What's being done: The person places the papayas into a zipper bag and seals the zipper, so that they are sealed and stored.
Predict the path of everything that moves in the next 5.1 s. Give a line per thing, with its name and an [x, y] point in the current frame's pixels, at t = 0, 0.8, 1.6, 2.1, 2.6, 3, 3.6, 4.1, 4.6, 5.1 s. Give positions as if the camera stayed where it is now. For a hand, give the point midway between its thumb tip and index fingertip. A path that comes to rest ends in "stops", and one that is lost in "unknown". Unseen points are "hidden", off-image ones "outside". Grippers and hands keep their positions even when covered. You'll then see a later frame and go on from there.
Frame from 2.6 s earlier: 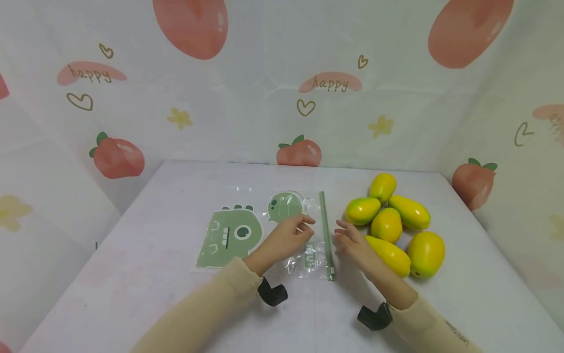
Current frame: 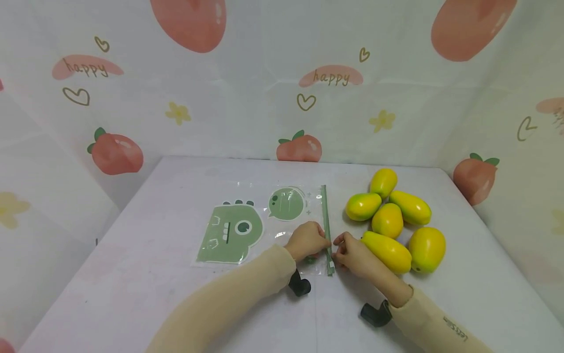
left hand: [323, 246] [320, 236] [319, 233] [316, 222] [313, 216] [314, 216] [315, 226] [314, 225] [309, 221] [311, 216]
right hand: [334, 253] [328, 240] [325, 241] [325, 239] [324, 236] stops

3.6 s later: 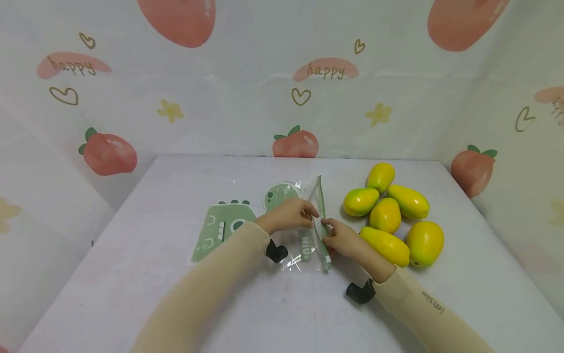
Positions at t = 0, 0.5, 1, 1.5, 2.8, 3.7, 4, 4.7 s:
left hand: [312, 223] [311, 223] [306, 218] [308, 214] stops

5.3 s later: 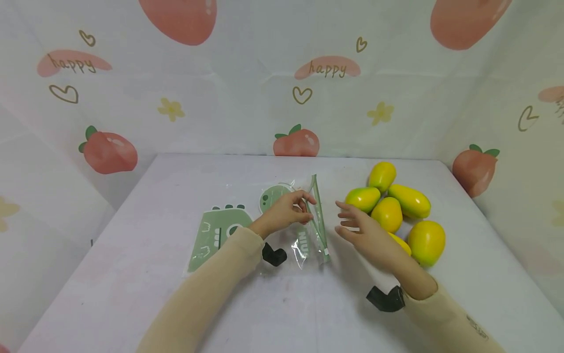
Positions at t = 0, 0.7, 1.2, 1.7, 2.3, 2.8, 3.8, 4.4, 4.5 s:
yellow papaya: [393, 244] [393, 244] [393, 244] [393, 244] [382, 248] [379, 251] [369, 257] [359, 246] [356, 244]
right hand: [334, 215] [392, 197] [404, 216] [396, 232] [387, 239] [380, 243] [369, 254] [359, 244] [356, 241]

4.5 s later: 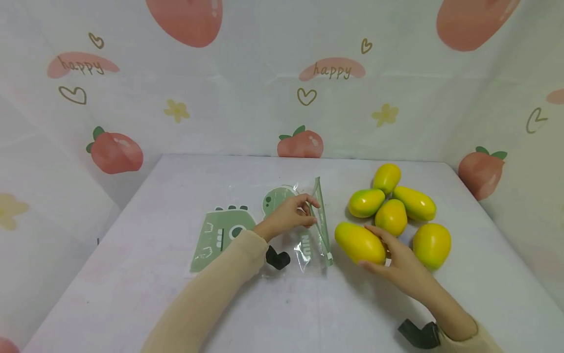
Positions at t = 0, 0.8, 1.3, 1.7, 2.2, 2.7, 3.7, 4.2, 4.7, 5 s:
yellow papaya: [360, 245] [345, 223] [338, 226] [335, 227] [331, 227] [326, 226] [317, 225] [310, 227] [305, 228] [302, 230]
right hand: [360, 243] [347, 223] [340, 226] [336, 226] [336, 226] [333, 223] [330, 223] [328, 226] [326, 228] [324, 228]

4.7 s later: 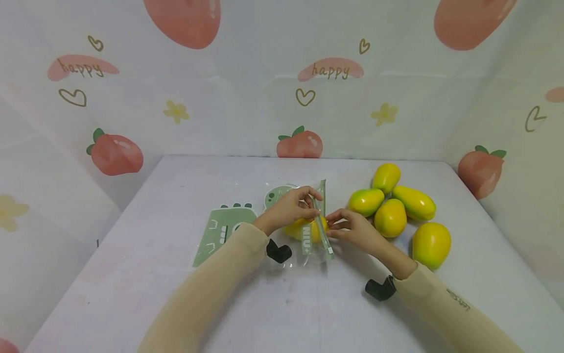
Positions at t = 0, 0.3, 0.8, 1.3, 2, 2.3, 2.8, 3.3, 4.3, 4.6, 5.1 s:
right hand: [325, 228] [323, 228] [320, 230] [331, 225] [375, 203] [401, 203] [437, 217] [457, 237] [433, 237] [434, 240] [441, 229]

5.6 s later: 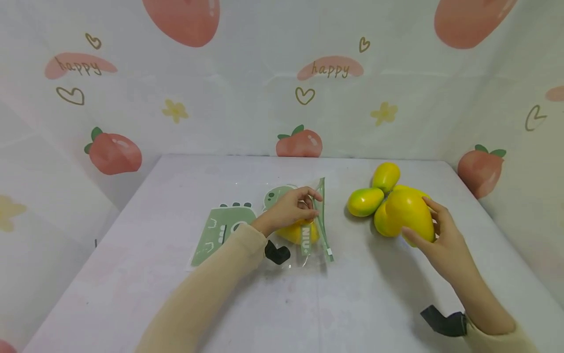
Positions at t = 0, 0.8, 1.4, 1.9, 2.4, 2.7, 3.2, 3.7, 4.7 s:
yellow papaya: [410, 216] [361, 214] [341, 223] [336, 222] [334, 219] [331, 218] [326, 215] [321, 214] [313, 218]
right hand: [414, 212] [361, 213] [341, 222] [336, 223] [333, 222] [338, 222] [334, 221] [328, 219] [323, 223]

